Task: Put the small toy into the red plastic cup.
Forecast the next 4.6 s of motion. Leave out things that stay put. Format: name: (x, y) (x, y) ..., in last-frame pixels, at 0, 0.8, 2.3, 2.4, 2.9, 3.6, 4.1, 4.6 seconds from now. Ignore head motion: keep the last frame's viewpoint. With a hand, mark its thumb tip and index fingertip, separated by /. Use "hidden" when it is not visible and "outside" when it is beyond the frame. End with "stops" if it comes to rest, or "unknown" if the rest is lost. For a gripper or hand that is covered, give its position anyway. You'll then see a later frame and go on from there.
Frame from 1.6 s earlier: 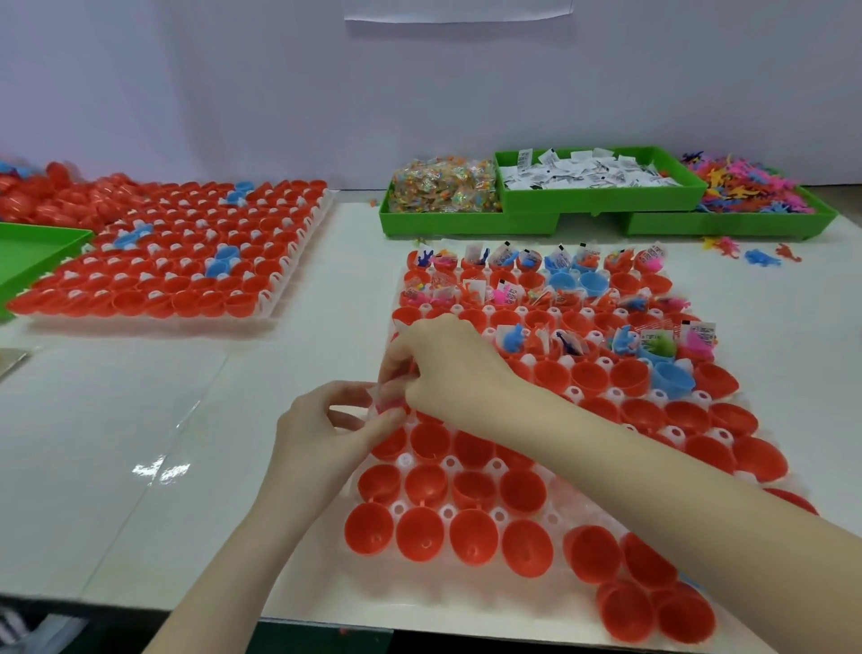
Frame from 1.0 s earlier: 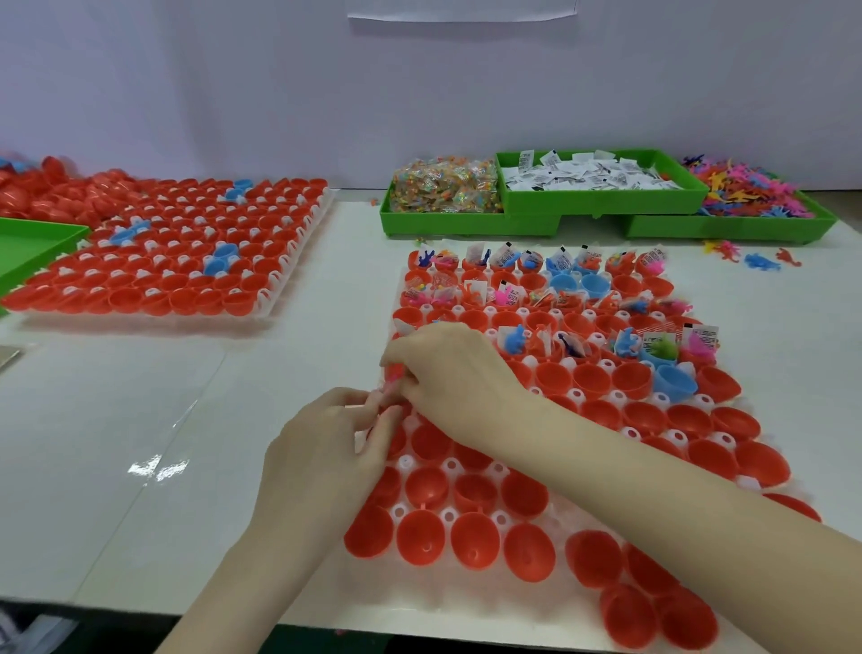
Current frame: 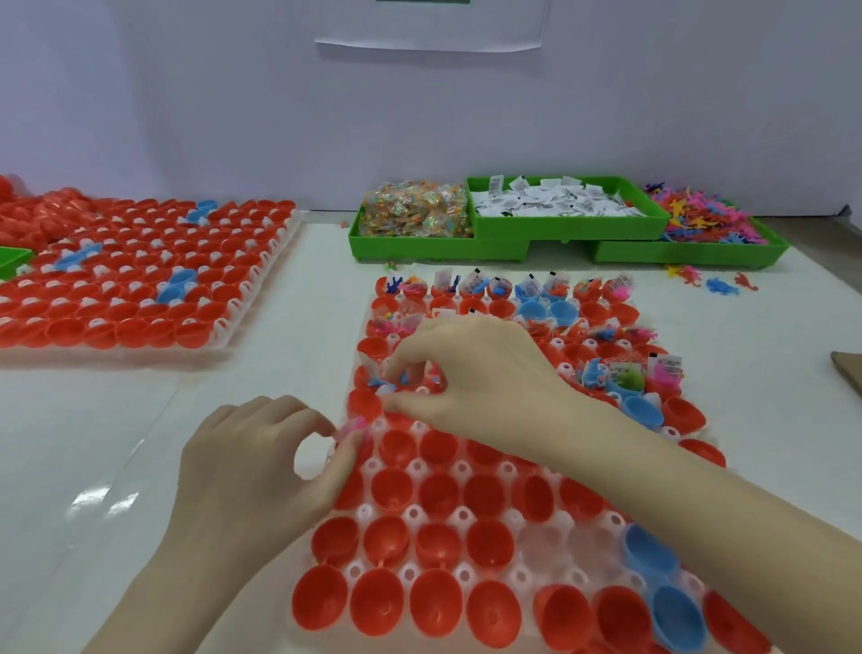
white printed paper strip: hidden hidden hidden hidden (613, 204) (612, 173) (503, 228) (425, 311)
small clear candy packet: hidden hidden hidden hidden (403, 196) (444, 209) (493, 226) (469, 301)
left hand: (363, 433)/(329, 455) (408, 201)/(387, 215) (441, 208)/(420, 210) (427, 215)/(424, 221) (394, 184)/(386, 191) (397, 172)/(398, 170) (490, 201)/(500, 209) (457, 305)/(469, 287)
right hand: (374, 390)/(369, 374) (673, 222)/(677, 220) (582, 200)/(606, 202) (576, 216)/(597, 213) (603, 167)/(614, 189) (605, 151)/(614, 156) (511, 174)/(515, 194) (465, 239)/(439, 255)

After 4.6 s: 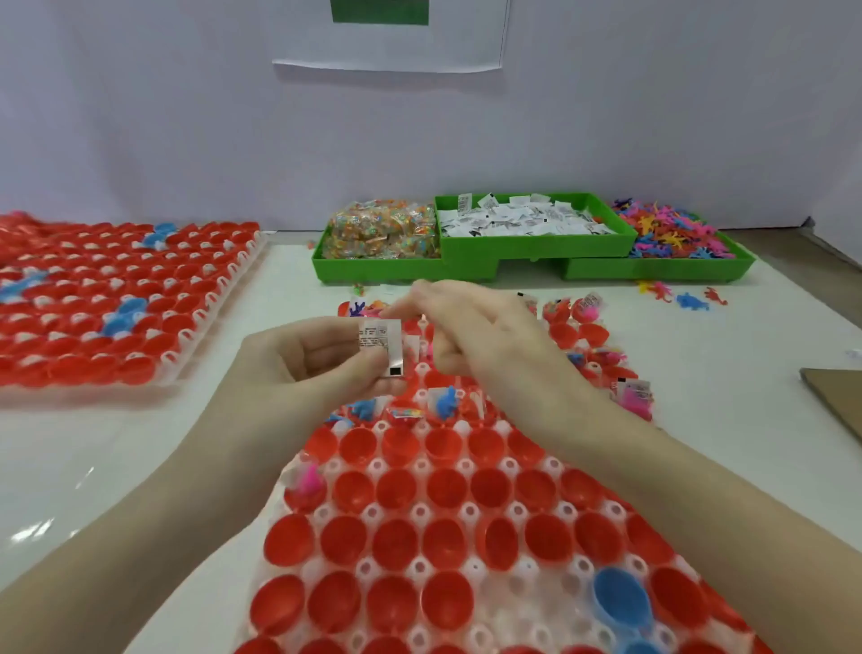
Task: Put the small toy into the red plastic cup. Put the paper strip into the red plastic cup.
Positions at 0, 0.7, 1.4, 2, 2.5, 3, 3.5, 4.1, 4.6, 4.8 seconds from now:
white printed paper strip: (381, 347) (345, 397) (333, 396) (340, 475) (342, 480) (344, 485) stops
left hand: (393, 356)/(408, 335) (367, 408)/(377, 382) (336, 422)/(354, 377) (356, 528)/(332, 492) unknown
right hand: (401, 283)/(377, 299) (346, 409)/(361, 315) (324, 389)/(323, 350) (329, 477)/(332, 462) unknown

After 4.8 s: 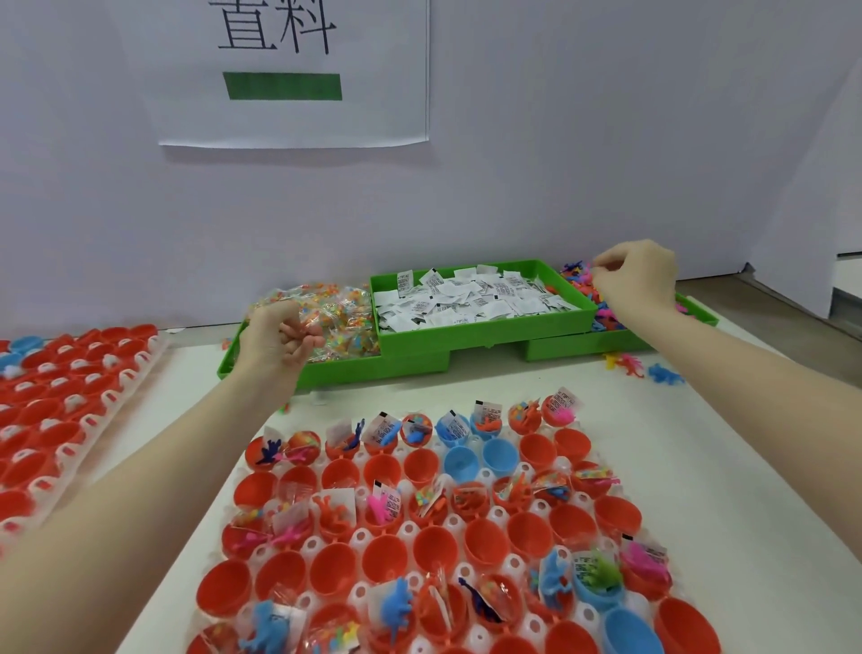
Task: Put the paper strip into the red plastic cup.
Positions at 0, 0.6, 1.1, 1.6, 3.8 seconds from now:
blue toy with paper strip: hidden hidden (507, 286) (428, 303) outside
small clear candy packet: (304, 328) (313, 334) (297, 354) (352, 398) hidden
left hand: (302, 330)/(300, 315) (315, 336)/(319, 307) (293, 351)/(279, 334) (349, 386)/(362, 367) outside/(193, 567)
right hand: (605, 265)/(596, 258) (501, 310)/(491, 298) (496, 287)/(503, 291) (436, 311)/(434, 296) (228, 631)/(242, 584)

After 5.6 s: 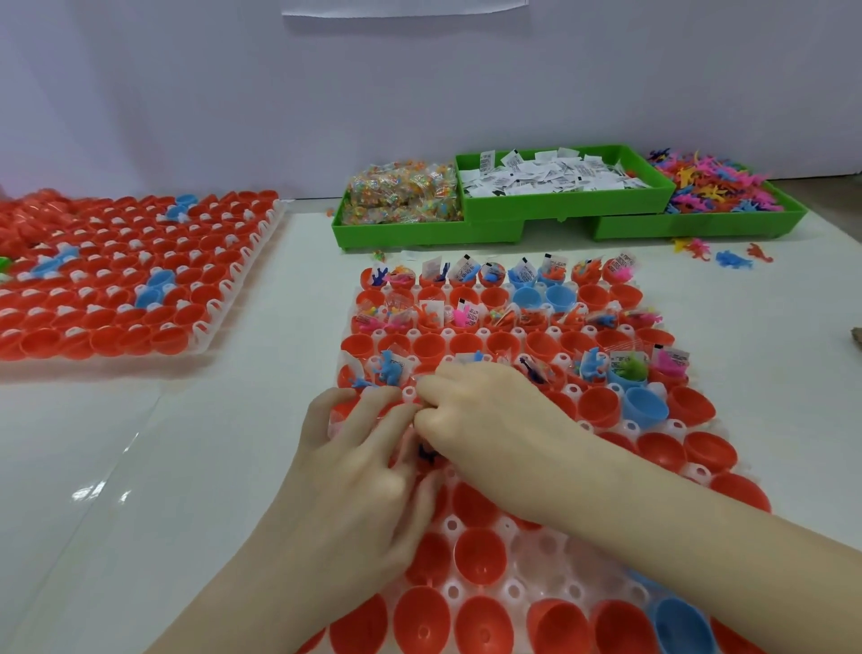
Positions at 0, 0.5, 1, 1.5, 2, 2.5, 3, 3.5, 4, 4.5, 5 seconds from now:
small pink toy: (698, 248) (698, 248) (698, 248) (717, 219) (664, 139) (641, 137) (597, 120) (631, 242) (611, 286) (587, 340) (562, 356)
white printed paper strip: hidden hidden hidden hidden hidden (612, 170) (523, 189) (519, 296) (505, 341) (549, 369) (534, 362)
left hand: (430, 466)/(409, 462) (418, 403)/(370, 392) (391, 192)/(383, 199) (393, 196)/(384, 216) (408, 210)/(401, 213) (409, 196)/(383, 184) (526, 187)/(538, 182) (534, 294)/(564, 295) (538, 354)/(553, 326) (578, 391)/(569, 364) (546, 363)/(555, 346)

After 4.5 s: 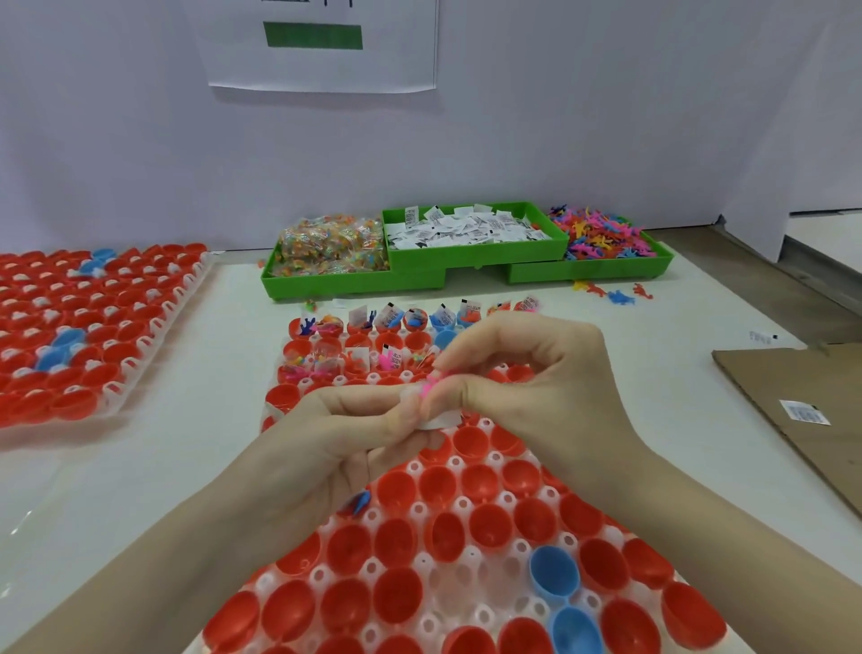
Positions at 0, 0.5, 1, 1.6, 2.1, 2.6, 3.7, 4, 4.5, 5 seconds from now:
small pink toy: (430, 388) (419, 401) (406, 462) (394, 486) (385, 505) hidden hidden hidden hidden hidden
white printed paper strip: (434, 410) (424, 404) (406, 454) (403, 485) hidden hidden hidden hidden hidden hidden
left hand: (439, 428)/(457, 403) (425, 405)/(442, 388) (391, 466)/(359, 469) (397, 548)/(368, 504) (395, 542)/(367, 494) (322, 281)/(322, 292) (360, 251)/(347, 263) (341, 242)/(335, 255) (327, 237)/(322, 250) (302, 253)/(303, 244)
right hand: (412, 392)/(427, 372) (398, 385)/(396, 370) (381, 438)/(376, 439) (398, 472)/(364, 475) (378, 465)/(350, 443) (558, 271)/(561, 282) (579, 252)/(581, 252) (589, 241)/(583, 247) (508, 216)/(523, 232) (479, 234)/(479, 241)

